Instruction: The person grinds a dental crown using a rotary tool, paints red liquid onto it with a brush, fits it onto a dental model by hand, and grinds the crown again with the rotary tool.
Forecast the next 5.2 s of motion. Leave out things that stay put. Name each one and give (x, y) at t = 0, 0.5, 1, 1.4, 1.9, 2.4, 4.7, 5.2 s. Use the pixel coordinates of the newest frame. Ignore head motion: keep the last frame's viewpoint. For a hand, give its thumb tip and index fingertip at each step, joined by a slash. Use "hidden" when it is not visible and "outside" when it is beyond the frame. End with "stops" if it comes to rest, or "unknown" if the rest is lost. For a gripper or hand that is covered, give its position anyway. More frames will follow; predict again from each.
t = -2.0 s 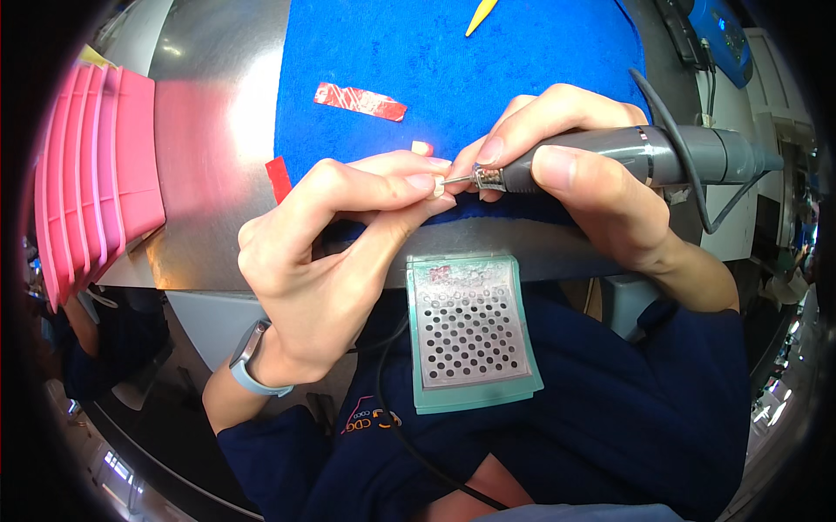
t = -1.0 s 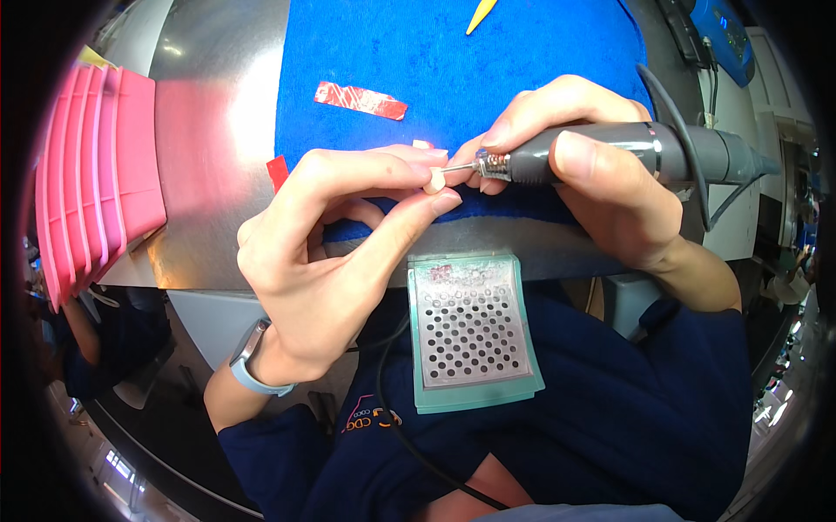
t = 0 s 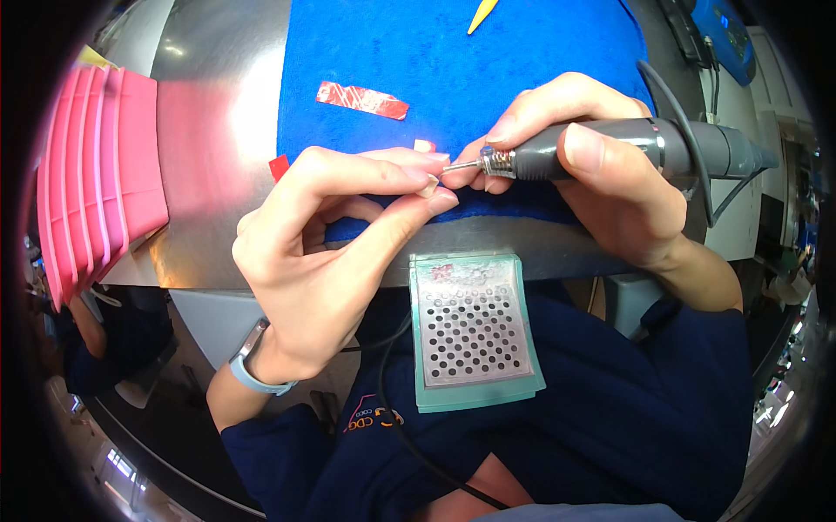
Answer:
gray rotary handpiece: (635, 147) (625, 168) (623, 174) (621, 175) (620, 176) (618, 177) (617, 194) (640, 162)
white dental crown: (428, 185) (432, 196) (437, 199) (438, 201) (439, 196) (436, 197) (427, 197) (419, 176)
left hand: (417, 202)/(396, 176) (421, 213)/(398, 194) (429, 213)/(405, 197) (426, 214)/(405, 199) (422, 212)/(404, 200) (423, 214)/(401, 205) (423, 213)/(397, 206) (418, 192)/(389, 172)
right hand: (580, 137)/(494, 142) (552, 175)/(485, 168) (542, 186)/(482, 178) (540, 187)/(486, 183) (534, 190)/(487, 187) (533, 191)/(486, 192) (533, 217)/(473, 197) (575, 164)/(505, 147)

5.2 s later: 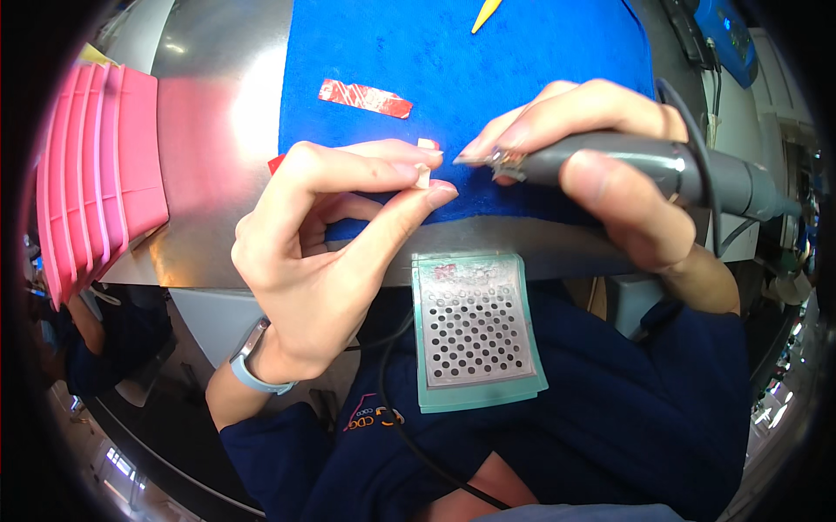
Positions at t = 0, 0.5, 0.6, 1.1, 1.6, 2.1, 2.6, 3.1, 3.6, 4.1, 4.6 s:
gray rotary handpiece: (647, 166) outside outside (621, 3) (637, 19) stops
white dental crown: (422, 176) hidden hidden hidden (429, 188) (489, 131) (471, 117) (459, 165) (458, 171) (444, 176) (454, 193)
small red-tipped tooth die model: (427, 145) (427, 145) (427, 145) (427, 145) (427, 145) (427, 145) (421, 142) (437, 168) (443, 179) (442, 194) (456, 211)
left hand: (420, 192)/(392, 172) (364, 165)/(336, 131) (389, 167)/(363, 140) (403, 180)/(397, 169) (424, 212)/(396, 199) (355, 147)/(352, 129) (393, 157)/(402, 120) (409, 185)/(406, 154) (423, 194)/(412, 161) (430, 211)/(408, 154) (432, 222)/(408, 119)
right hand: (580, 166)/(509, 148) (577, 43)/(634, 88) (580, 28)/(632, 71) (609, 7)/(661, 58) (462, 186)/(401, 153) (502, 136)/(474, 112) (479, 147)/(451, 115) (476, 181)/(451, 154) (471, 190)/(451, 160) (464, 205)/(440, 170) (477, 215)/(437, 175)

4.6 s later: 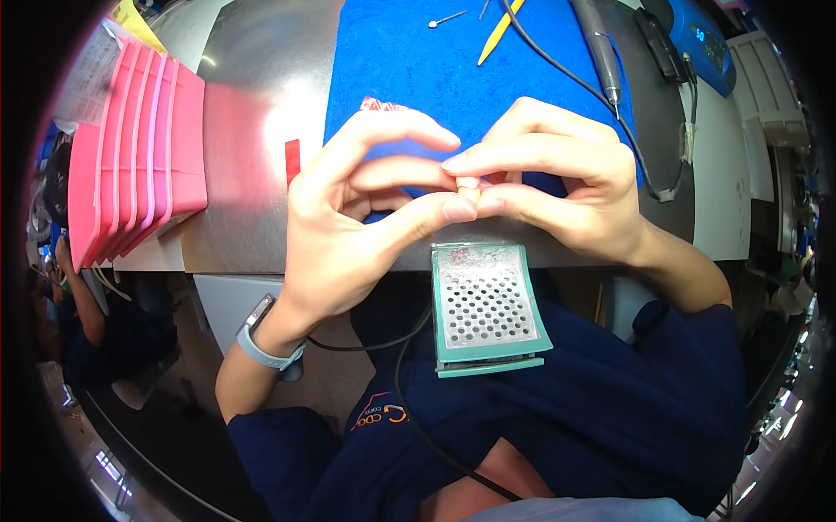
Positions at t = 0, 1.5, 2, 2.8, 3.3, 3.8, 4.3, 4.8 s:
left hand: (450, 207)/(434, 127) (458, 189)/(448, 125) (458, 198)/(456, 135) (450, 192)/(432, 124) (453, 195)/(435, 126) (452, 195)/(443, 131) stops

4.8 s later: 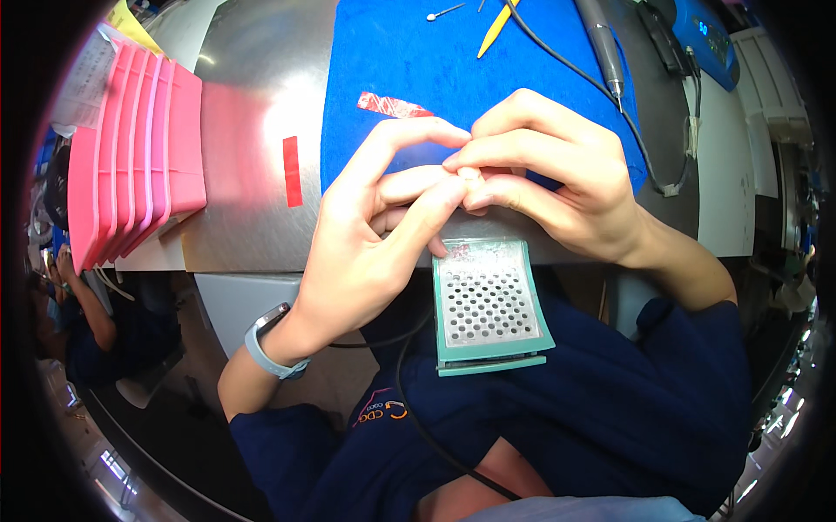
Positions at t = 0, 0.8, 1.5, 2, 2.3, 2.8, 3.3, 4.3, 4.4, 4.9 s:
white dental crown: (469, 172) (481, 180) (475, 154) (470, 133) (469, 157) (458, 146) (462, 159) (480, 126) stops
small red-tipped tooth die model: (473, 183) (485, 188) (478, 160) (471, 138) (462, 160) (443, 146) (452, 166) (411, 131) (412, 133) (429, 130)
left hand: (455, 191)/(448, 130) (458, 200)/(440, 123) (479, 215)/(463, 120) (460, 166)/(469, 143) (455, 176)/(458, 146) (441, 168)/(433, 121) (447, 187)/(435, 156) (412, 157)/(396, 124) (412, 159)/(397, 126) (412, 156)/(404, 129)
right hand: (474, 200)/(457, 161) (479, 205)/(467, 173) (460, 200)/(446, 168) (469, 148)/(465, 118) (471, 168)/(451, 134) (472, 163)/(443, 132) (475, 167)/(460, 152) (499, 117)/(458, 114) (498, 119)/(458, 115) (495, 119)/(483, 106)

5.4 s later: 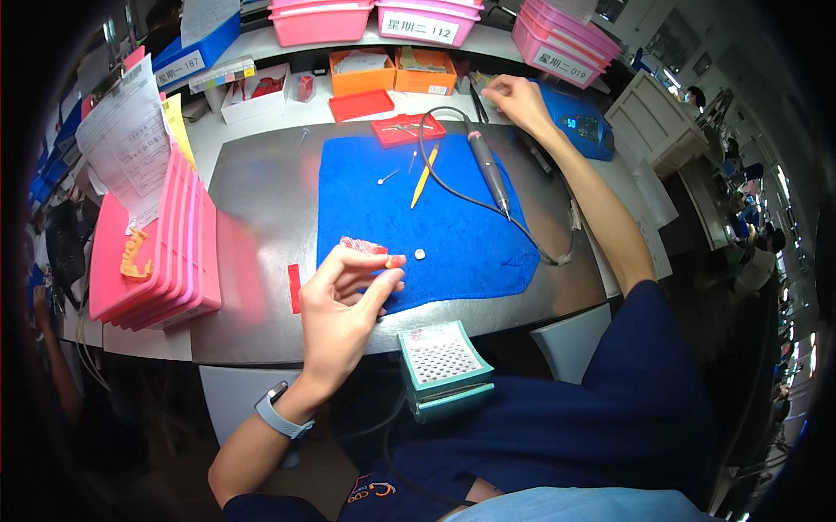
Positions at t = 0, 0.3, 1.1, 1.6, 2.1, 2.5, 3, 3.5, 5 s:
small red-tipped tooth die model: (396, 261) (397, 261) (385, 248) stops
black paintbrush with red bristles: hidden hidden (485, 145) (480, 213) (480, 222) (482, 228) (484, 225) (488, 228) (489, 237)
left hand: (393, 274)/(382, 265) (396, 274)/(386, 266) (384, 262)/(376, 252) (379, 262)/(369, 254) (378, 262)/(367, 253) (380, 264)/(369, 255) stops
right hand: (484, 94)/(491, 91) (469, 96)/(478, 77) (499, 144)/(476, 150) (487, 194)/(452, 208) (490, 193)/(457, 218) (488, 201)/(458, 226) (496, 196)/(463, 222) (492, 211)/(463, 229) (492, 220)/(463, 234)

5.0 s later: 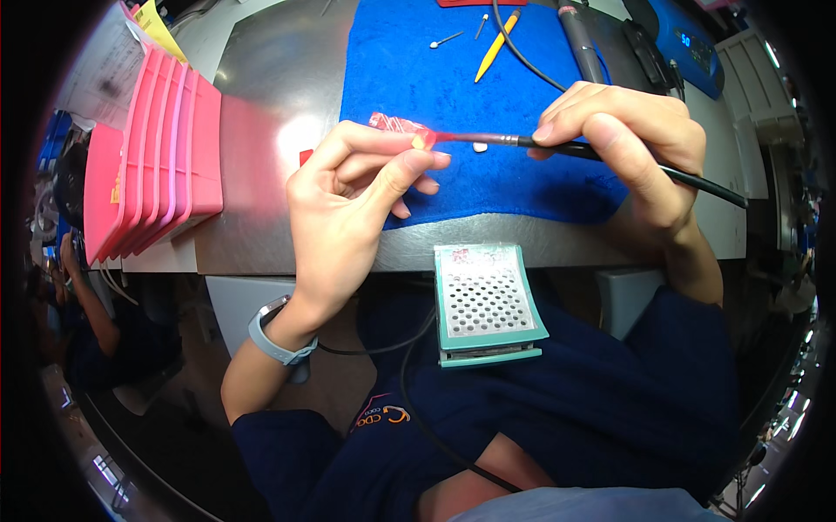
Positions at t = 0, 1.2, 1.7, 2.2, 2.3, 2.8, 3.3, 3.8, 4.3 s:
small red-tipped tooth die model: (423, 141) (421, 139) (434, 152) (438, 154) (433, 157) (441, 156) (436, 161) (442, 162) (433, 150)
black paintbrush with red bristles: (590, 151) (586, 150) (595, 149) (598, 155) (590, 178) (599, 177) (588, 173) (595, 166) (600, 139)
left hand: (418, 155)/(410, 147) (416, 161)/(401, 140) (423, 167)/(412, 147) (423, 170)/(415, 153) (424, 169)/(416, 153) (427, 171)/(419, 152) (423, 171)/(415, 155) (424, 173)/(416, 160) (423, 166)/(412, 148)
right hand: (601, 127)/(550, 135) (606, 126)/(555, 135) (610, 122)/(561, 137) (617, 133)/(569, 141) (615, 155)/(569, 159) (612, 151)/(568, 156) (610, 156)/(562, 162) (617, 134)/(571, 146) (636, 115)/(577, 125)

